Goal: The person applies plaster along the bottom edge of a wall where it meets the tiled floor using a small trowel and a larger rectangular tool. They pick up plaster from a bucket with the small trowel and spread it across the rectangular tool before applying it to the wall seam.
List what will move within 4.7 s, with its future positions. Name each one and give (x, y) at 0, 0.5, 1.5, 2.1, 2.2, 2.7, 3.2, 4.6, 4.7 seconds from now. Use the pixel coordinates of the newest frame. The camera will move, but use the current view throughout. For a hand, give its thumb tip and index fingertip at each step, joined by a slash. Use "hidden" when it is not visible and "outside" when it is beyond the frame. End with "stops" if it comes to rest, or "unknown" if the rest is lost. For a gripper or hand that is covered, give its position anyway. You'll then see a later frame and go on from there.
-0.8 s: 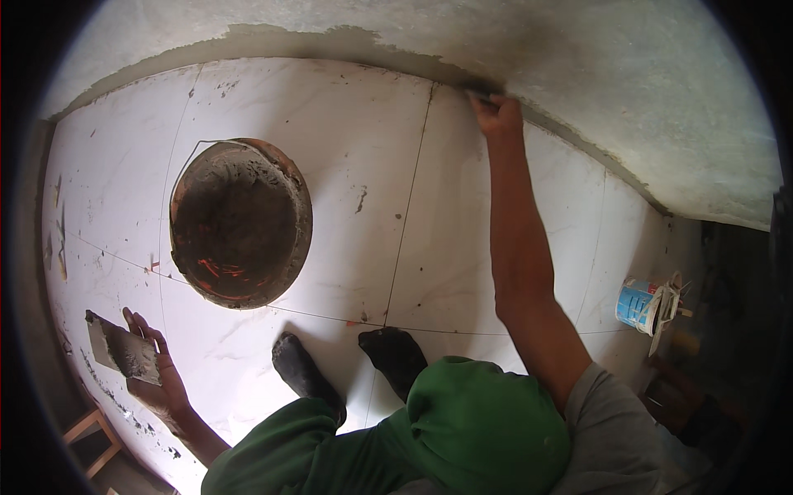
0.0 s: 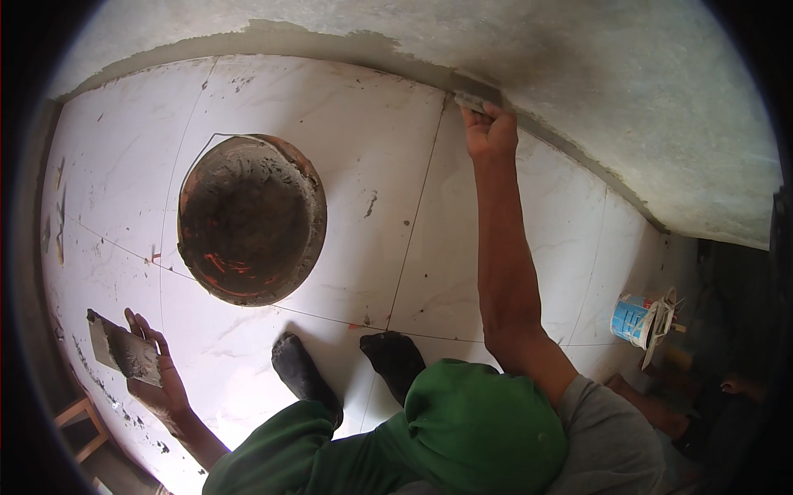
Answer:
large rectangular plastering trowel: (125, 349) (134, 351) (172, 251) (281, 233) (291, 230) (211, 261) (195, 270) (156, 283) (152, 288)
small plaster scraper: (475, 98) (457, 74) (307, 214) (338, 234) (357, 213) (503, 137) (499, 121) (533, 116) (530, 115)
left hand: (128, 361)/(118, 320) (136, 371)/(127, 322) (167, 264)/(181, 234) (261, 246)/(245, 217) (270, 254)/(262, 227) (204, 272)/(199, 243) (187, 277)/(181, 253) (149, 298)/(149, 278) (145, 301)/(146, 281)
right hand: (481, 105)/(487, 87) (466, 73)/(466, 68) (338, 249)/(317, 224) (371, 196)/(343, 193) (402, 176)/(367, 168) (519, 146)/(516, 139) (521, 123)/(519, 113) (536, 106)/(530, 102) (545, 104)/(535, 100)

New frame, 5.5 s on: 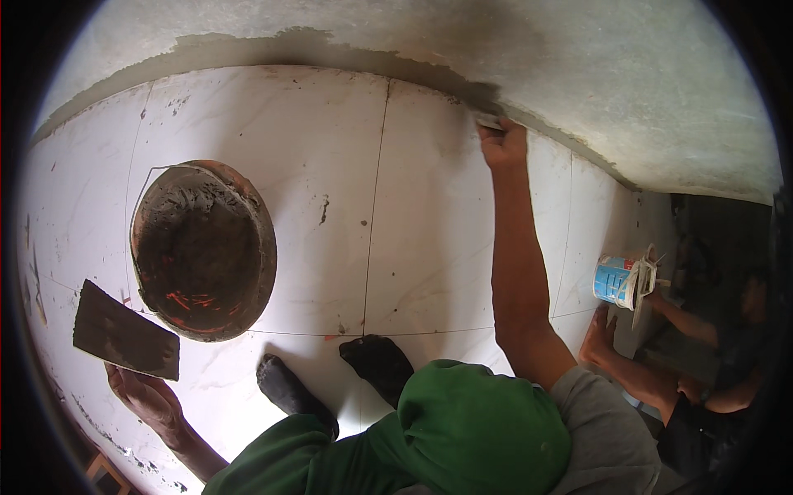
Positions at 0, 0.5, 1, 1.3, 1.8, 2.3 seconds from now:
large rectangular plastering trowel: (124, 334) (124, 340) (242, 267) (262, 287) (183, 257) (355, 264)
small plaster scraper: (487, 116) (467, 94) (297, 212) (299, 304) (361, 275) (400, 273)
left hand: (118, 353)/(115, 331) (118, 357)/(117, 334) (225, 273)/(247, 253) (237, 287)/(266, 269) (185, 278)/(187, 241) (319, 274)/(323, 247)
right hand: (500, 115)/(495, 102) (483, 93)/(478, 85) (345, 250)/(327, 223) (332, 309)/(294, 310) (387, 279)/(380, 277) (433, 256)/(403, 248)

